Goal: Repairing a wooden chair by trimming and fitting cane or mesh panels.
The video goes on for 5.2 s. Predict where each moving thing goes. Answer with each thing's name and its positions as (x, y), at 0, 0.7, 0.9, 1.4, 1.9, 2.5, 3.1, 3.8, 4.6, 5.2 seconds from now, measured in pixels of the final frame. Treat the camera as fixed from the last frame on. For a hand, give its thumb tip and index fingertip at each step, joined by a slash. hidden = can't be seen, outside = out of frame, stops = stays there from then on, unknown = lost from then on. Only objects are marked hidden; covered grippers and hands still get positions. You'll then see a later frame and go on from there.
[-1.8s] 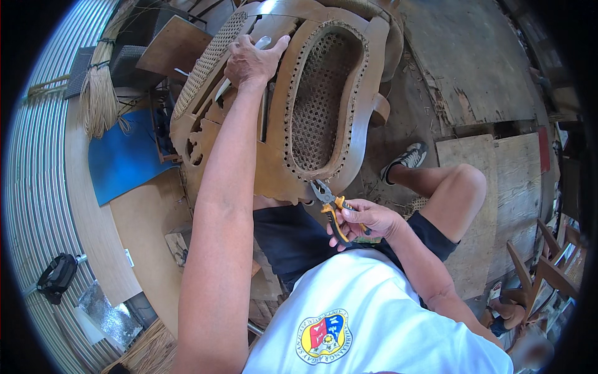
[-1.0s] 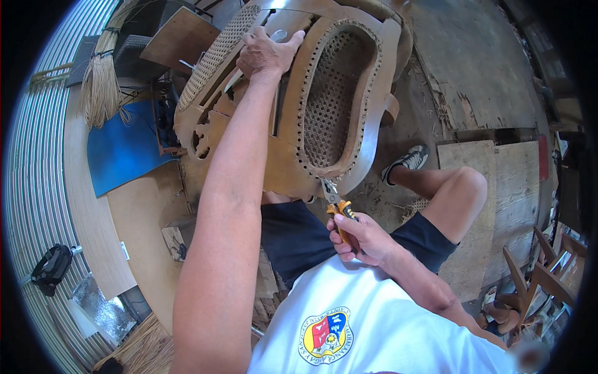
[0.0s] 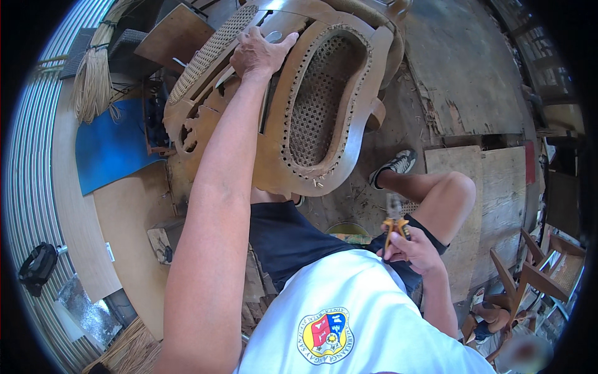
yellow and black pliers: (395, 224) (337, 202) (337, 203) (335, 206) (335, 201) (387, 255) (363, 215) (331, 208) stops
right hand: (394, 231)/(384, 233) (345, 211)/(332, 213) (342, 208)/(327, 214) (337, 213)/(328, 223) (335, 209)/(331, 220) (382, 275)/(372, 272) (366, 223)/(356, 223) (339, 213)/(321, 216) (337, 209)/(316, 213) (335, 216)/(319, 217)

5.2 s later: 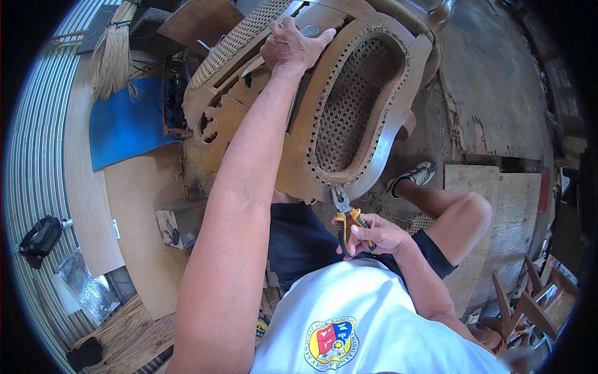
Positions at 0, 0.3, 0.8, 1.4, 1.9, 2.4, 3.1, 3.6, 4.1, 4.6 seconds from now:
yellow and black pliers: (348, 216) (349, 215) (351, 216) (364, 207) (447, 230) (345, 219) (339, 214) (383, 233) (414, 228) (386, 218)
flat steel knife: (278, 50) (279, 51) (280, 51) (281, 51) (279, 49) (276, 51) (276, 50) (275, 50) (302, 43) (321, 251)
left hand: (332, 37)/(288, 23) (332, 35)/(292, 24) (332, 37)/(289, 23) (336, 36)/(293, 22) (333, 36)/(289, 22) (330, 37)/(289, 25) (331, 36)/(289, 23) (330, 35)/(287, 21) (324, 36)/(308, 39) (317, 212)/(333, 223)
right hand: (353, 226)/(336, 224) (356, 222)/(335, 227) (352, 226)/(339, 231) (373, 227)/(380, 212) (442, 234)/(436, 230) (351, 230)/(330, 232) (342, 217)/(331, 235) (379, 242)/(374, 240) (411, 234)/(401, 227) (394, 223)/(375, 221)

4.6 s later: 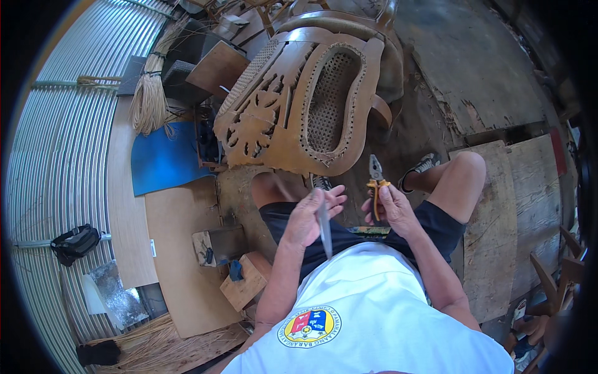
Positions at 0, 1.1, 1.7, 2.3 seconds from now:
yellow and black pliers: (377, 185) (358, 222) (298, 183) hidden
flat steel knife: (323, 223) (352, 224) (392, 165) (335, 202)
left hand: (314, 187)/(330, 196) (353, 168)/(370, 182) (318, 167)/(317, 173) (275, 90)/(262, 83)
right hand: (384, 186)/(370, 193) (364, 227)/(351, 220) (378, 187)/(376, 180) (329, 192)/(324, 198)

